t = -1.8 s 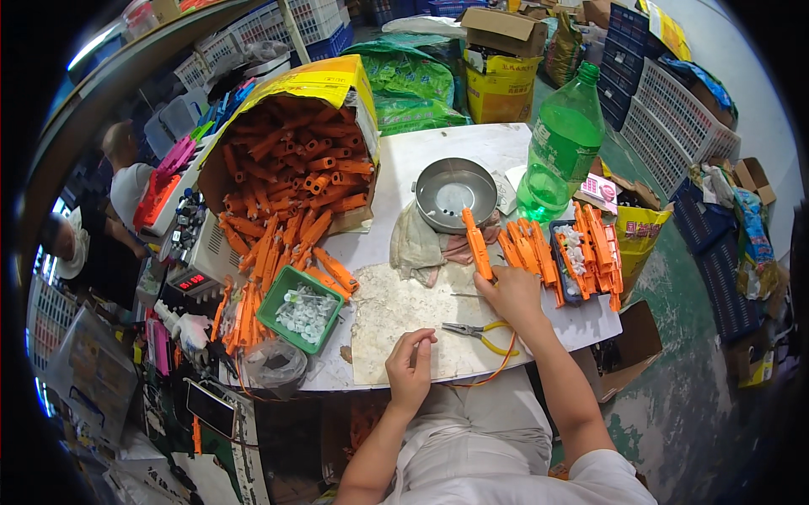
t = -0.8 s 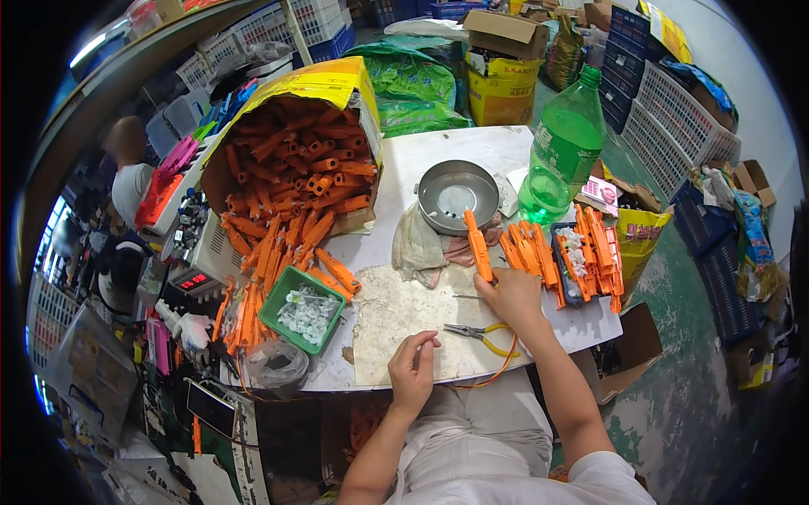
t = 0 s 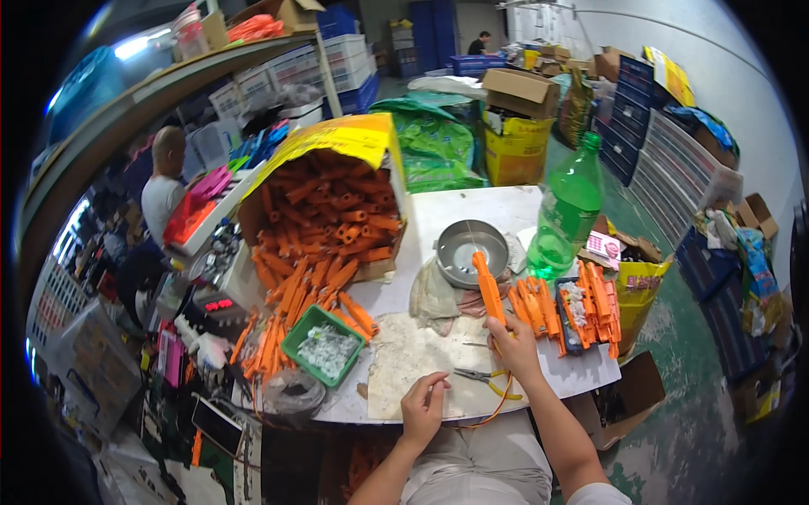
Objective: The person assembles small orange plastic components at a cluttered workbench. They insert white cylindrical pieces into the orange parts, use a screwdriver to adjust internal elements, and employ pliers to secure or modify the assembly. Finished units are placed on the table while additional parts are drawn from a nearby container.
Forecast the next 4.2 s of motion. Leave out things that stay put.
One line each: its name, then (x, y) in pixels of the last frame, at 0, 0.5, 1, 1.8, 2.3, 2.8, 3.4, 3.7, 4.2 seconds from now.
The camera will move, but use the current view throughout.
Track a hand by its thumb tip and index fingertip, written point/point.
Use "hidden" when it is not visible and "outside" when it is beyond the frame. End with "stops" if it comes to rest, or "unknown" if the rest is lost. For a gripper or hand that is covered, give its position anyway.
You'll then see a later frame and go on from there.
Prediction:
orange plastic barrel with white tip: (358, 313) (358, 313) (365, 316) (455, 338) (463, 330) (445, 354) (449, 352) (450, 354) (495, 299)
thin orange power lead: (498, 407) (487, 429) (474, 453) (484, 419) (487, 418) hidden hidden hidden (504, 415)
left hand: (443, 385)/(447, 377) (435, 381)/(438, 373) (357, 304)/(365, 307) (445, 331)/(454, 317) (465, 336)/(437, 291) (462, 367)/(449, 343) (464, 366)/(451, 343) (463, 369)/(453, 348) (453, 378)/(440, 356)
right hand: (490, 323)/(487, 334) (399, 472)/(409, 454) (492, 426)/(497, 431) (455, 366)/(481, 359) (467, 366)/(486, 364) (458, 393)/(474, 384) (456, 390)/(475, 388) (456, 393)/(474, 389) (492, 326)/(508, 334)

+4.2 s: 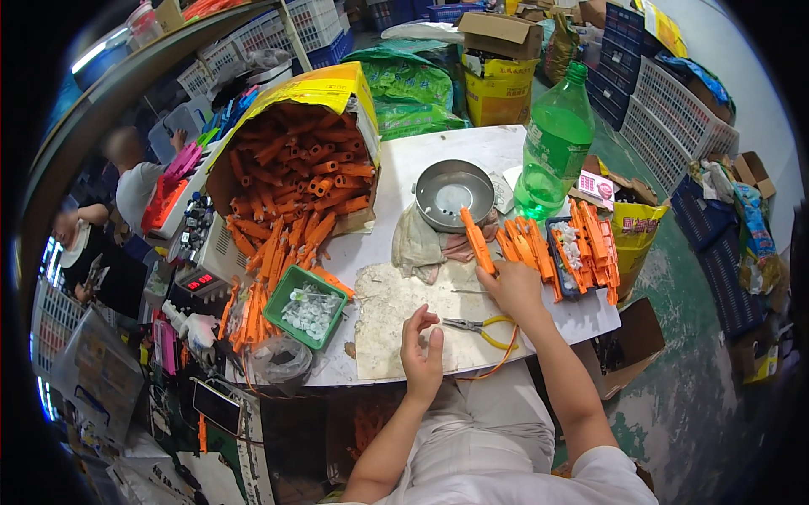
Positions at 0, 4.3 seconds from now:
orange plastic barrel with white tip: (478, 241) (439, 324)
thin orange power lead: (498, 366) (480, 387)

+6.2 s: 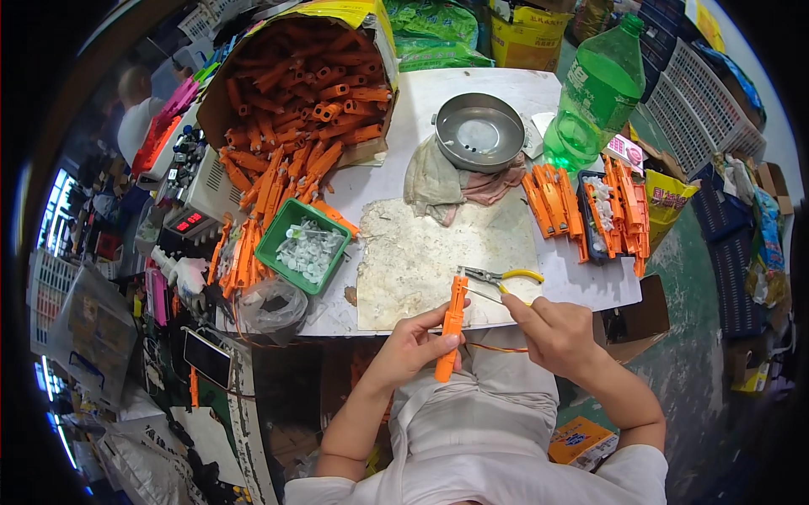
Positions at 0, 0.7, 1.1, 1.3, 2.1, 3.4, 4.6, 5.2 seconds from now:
orange plastic barrel with white tip: (451, 328) (456, 320) (450, 305) (449, 303) (442, 300) (423, 296) stops
small screwdriver with blue and clear handle: (499, 302) (501, 326) (497, 333) (495, 341) (504, 325) (483, 299) (481, 312) (482, 316)
left hand: (459, 341)/(465, 304) (463, 336)/(464, 297) (456, 317)/(457, 281) (455, 313)/(454, 277) (451, 307)/(457, 281) (428, 310)/(426, 278) (419, 308)/(423, 282) (417, 310)/(426, 283)
right hand: (521, 318)/(513, 303) (516, 336)/(503, 327) (511, 347)/(503, 331) (507, 351)/(499, 338) (525, 335)/(515, 315) (504, 319)/(495, 294) (493, 331)/(488, 308) (495, 333)/(488, 313)

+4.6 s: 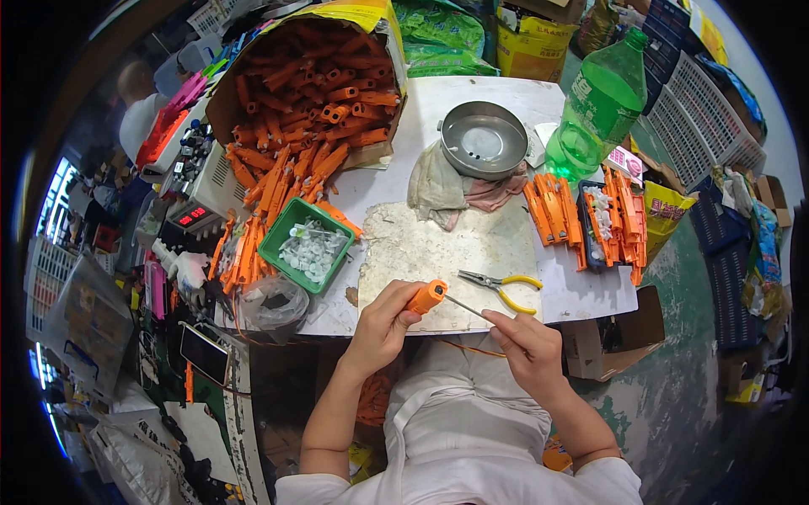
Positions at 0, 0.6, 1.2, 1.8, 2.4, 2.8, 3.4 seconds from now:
small screwdriver with blue and clear handle: (482, 316) (482, 320) (479, 323) (476, 328) (477, 332) (481, 334) (487, 340)
left hand: (421, 310)/(425, 284) (418, 312)/(428, 286) (431, 311)/(431, 281) (435, 326)/(432, 283) (438, 299)/(431, 270) (446, 310)/(442, 278) (441, 300)/(435, 271)
right hand: (493, 334)/(488, 311) (494, 336)/(488, 317) (490, 338)/(483, 319) (493, 333)/(475, 335) (491, 345)/(482, 328) (494, 340)/(482, 331) (497, 349)/(487, 334)

